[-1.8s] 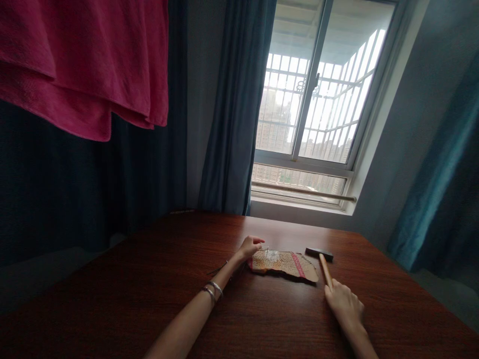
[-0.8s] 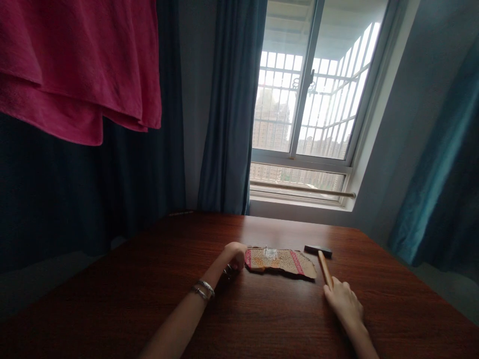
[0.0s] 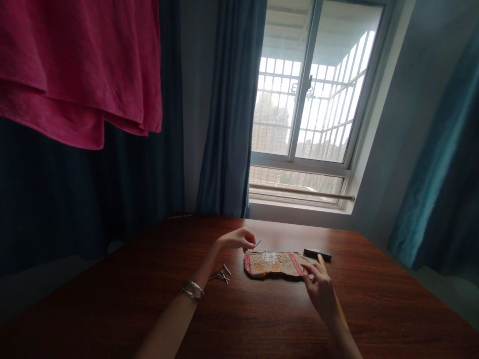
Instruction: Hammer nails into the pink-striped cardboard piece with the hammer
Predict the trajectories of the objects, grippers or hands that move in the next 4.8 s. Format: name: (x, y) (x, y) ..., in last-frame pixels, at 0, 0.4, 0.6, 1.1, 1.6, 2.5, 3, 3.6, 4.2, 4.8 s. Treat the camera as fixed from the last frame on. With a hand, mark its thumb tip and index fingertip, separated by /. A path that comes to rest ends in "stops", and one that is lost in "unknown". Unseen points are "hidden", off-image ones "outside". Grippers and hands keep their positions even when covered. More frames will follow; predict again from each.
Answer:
metal nail: (257, 244) (273, 247) (276, 244) (289, 238) (287, 247) (268, 251) stops
left hand: (253, 249)/(253, 249) (273, 251)/(272, 252) (275, 249)/(274, 249) (262, 271)/(264, 242) (261, 275)/(265, 244) (260, 276)/(265, 246) (260, 271)/(265, 247) (268, 252)/(268, 249) stops
right hand: (305, 271)/(300, 266) (280, 250)/(275, 248) (278, 246)/(275, 244) (288, 238)/(286, 240) (287, 246)/(286, 248) (270, 250)/(267, 249) (270, 250)/(267, 251) (270, 253)/(267, 254) (270, 254)/(267, 254) (312, 257)/(316, 255)

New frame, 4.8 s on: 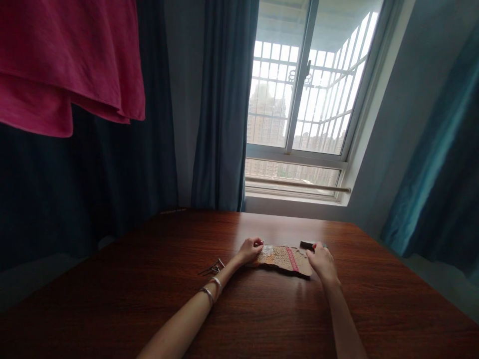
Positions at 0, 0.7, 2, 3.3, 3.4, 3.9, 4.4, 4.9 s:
wooden-handled hammer: (318, 253) (328, 276) (285, 260) stops
right hand: (309, 250)/(312, 248) (330, 281)/(329, 284) (288, 268)/(283, 265) (286, 270)/(282, 271) stops

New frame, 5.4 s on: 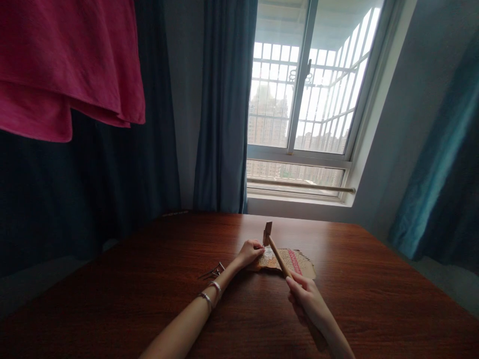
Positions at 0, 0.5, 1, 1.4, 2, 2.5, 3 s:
wooden-handled hammer: (284, 270) (284, 268) (284, 270) (285, 270) (319, 274) (338, 281) (332, 282)
right hand: (287, 277)/(282, 279) (288, 276)/(281, 276) (287, 278)/(283, 282) (288, 277)/(283, 280) (317, 278)/(317, 269) (338, 289)/(340, 278) (332, 290)/(331, 283)

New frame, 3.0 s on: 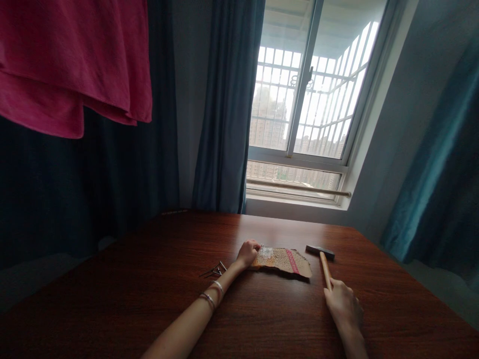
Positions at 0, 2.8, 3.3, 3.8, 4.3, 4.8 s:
metal nail: hidden (222, 262) (224, 260) (225, 259) (228, 248) (221, 248)
left hand: (255, 249)/(262, 249) (217, 261)/(216, 255) unknown

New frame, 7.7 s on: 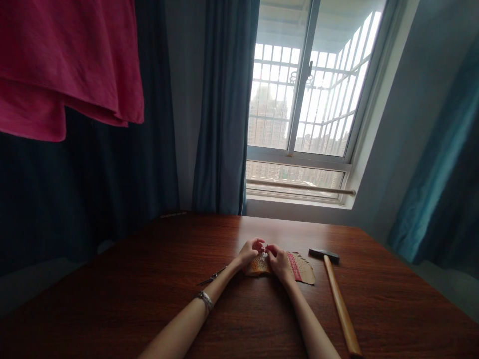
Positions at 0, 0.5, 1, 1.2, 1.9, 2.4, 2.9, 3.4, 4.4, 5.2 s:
wooden-handled hammer: (335, 289) (335, 289) (335, 289) (335, 289) (335, 289) (335, 289) (335, 287) (334, 284) (291, 275) (291, 274)
left hand: (258, 254)/(265, 244) (258, 254)/(265, 245) (265, 253)/(267, 250) (267, 253)/(267, 251) (267, 252)/(267, 251) stops
right hand: (269, 250)/(265, 249) (269, 250)/(264, 248) (269, 253)/(265, 252) (269, 254)/(265, 254) (270, 254)/(265, 255) (306, 252)/(307, 245) (327, 281)/(340, 282) (337, 290)/(342, 299) (295, 280)/(291, 274) (296, 284)/(289, 271)

